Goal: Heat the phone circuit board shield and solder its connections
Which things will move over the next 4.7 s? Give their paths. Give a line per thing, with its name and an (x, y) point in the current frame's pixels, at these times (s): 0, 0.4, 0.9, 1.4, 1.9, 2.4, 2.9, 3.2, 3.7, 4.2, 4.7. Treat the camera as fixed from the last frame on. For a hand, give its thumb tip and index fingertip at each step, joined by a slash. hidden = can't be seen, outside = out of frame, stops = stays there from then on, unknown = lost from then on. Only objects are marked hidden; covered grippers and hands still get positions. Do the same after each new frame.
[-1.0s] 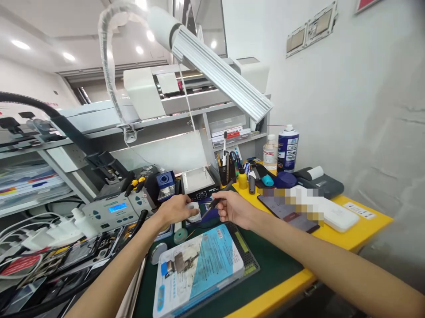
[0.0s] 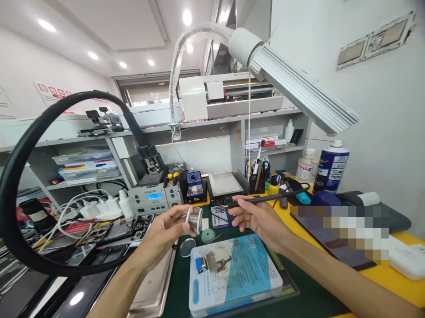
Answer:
black soldering iron: (259, 200) (255, 210) (249, 216) (246, 216) (245, 213) stops
white solder wire spool: (195, 220) (190, 232) (193, 238) (194, 243) stops
left hand: (192, 222)/(196, 210) (188, 231)/(192, 221) (193, 242)/(196, 228) (193, 248)/(197, 233) (193, 247)/(197, 230) (195, 250)/(198, 233) stops
right hand: (236, 199)/(231, 197) (238, 206)/(233, 207) (241, 219)/(240, 216) (239, 220)/(239, 218) (236, 209)/(236, 214) stops

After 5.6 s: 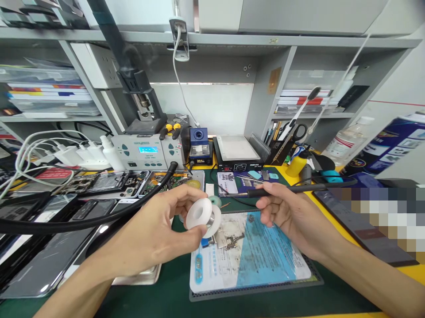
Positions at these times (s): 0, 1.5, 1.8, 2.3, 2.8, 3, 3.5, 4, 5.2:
black soldering iron: (276, 191) (274, 191) (274, 191) (276, 191) (286, 186) (292, 184) (308, 176) (305, 176) (293, 196)
white solder wire spool: (204, 218) (207, 220) (207, 219) (201, 213) (186, 196) (189, 193) (213, 182) stops
left hand: (206, 227)/(211, 207) (209, 231)/(213, 210) (208, 229)/(213, 210) (205, 219)/(206, 201) (198, 200)/(190, 187) (203, 199)/(194, 187) (223, 184)/(218, 173) (222, 191)/(219, 179) (204, 249)/(210, 230)
right hand: (264, 184)/(261, 190) (261, 184)/(258, 190) (261, 184)/(259, 191) (262, 183)/(260, 188) (270, 179)/(266, 181) (274, 176)/(273, 179) (287, 167)/(286, 170) (287, 167)/(285, 170) (263, 204)/(267, 210)

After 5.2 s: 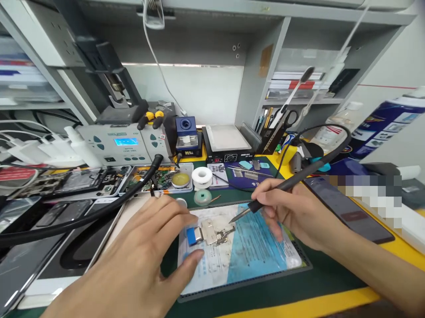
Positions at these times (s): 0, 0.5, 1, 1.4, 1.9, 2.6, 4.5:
black soldering iron: (286, 185) (277, 189) (282, 211) (286, 223) stops
right hand: (254, 195)/(258, 202) (252, 198)/(261, 203) (258, 209)/(263, 211) (257, 217)/(266, 223) (257, 218)/(267, 226) (260, 219)/(266, 226) (256, 220)/(264, 225)

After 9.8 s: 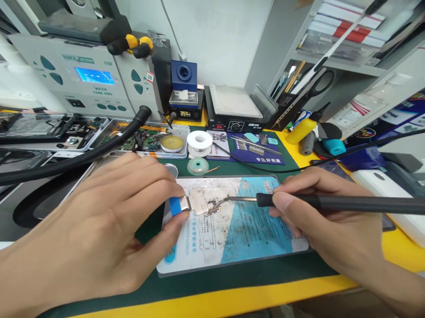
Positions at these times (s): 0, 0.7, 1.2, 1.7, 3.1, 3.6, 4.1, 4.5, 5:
black soldering iron: (319, 202) (321, 202) (322, 203) (328, 193) (324, 170) (324, 167) (324, 168) (328, 165) (307, 112)
left hand: (180, 212)/(183, 203) (179, 215)/(182, 203) (181, 210)/(184, 200) (179, 212)/(183, 198) (175, 213)/(185, 205) (175, 222)/(186, 210) (180, 227)/(187, 213) (177, 214)/(190, 204) (182, 222)/(188, 211)
right hand: (269, 194)/(279, 201) (273, 193)/(283, 202) (271, 193)/(281, 201) (273, 182)/(283, 195) (277, 161)/(294, 191) (286, 159)/(299, 185) (283, 163)/(307, 190) (296, 154)/(301, 182) (286, 99)/(268, 109)

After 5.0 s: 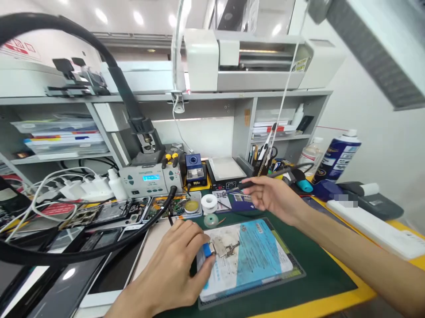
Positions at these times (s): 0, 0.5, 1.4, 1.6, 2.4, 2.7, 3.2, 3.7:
black soldering iron: (258, 181) (198, 150) (194, 164) hidden hidden hidden hidden hidden
round tin of yellow flux: (191, 208) (191, 208) (191, 208) (191, 208) (191, 208) (190, 207) (187, 203) (180, 210)
left hand: (209, 254)/(211, 247) (205, 259)/(204, 248) (198, 252)/(198, 244) (191, 243)/(193, 239) (181, 215)/(178, 210) (194, 205)/(182, 204) (193, 203)/(181, 205) (186, 217)/(181, 202)
right hand: (246, 177)/(241, 181) (189, 154)/(193, 151) (188, 169)/(192, 167) (189, 175)/(193, 174) (254, 182)/(254, 182) (262, 188)/(261, 185) (257, 195)/(256, 192) (267, 183)/(270, 187)

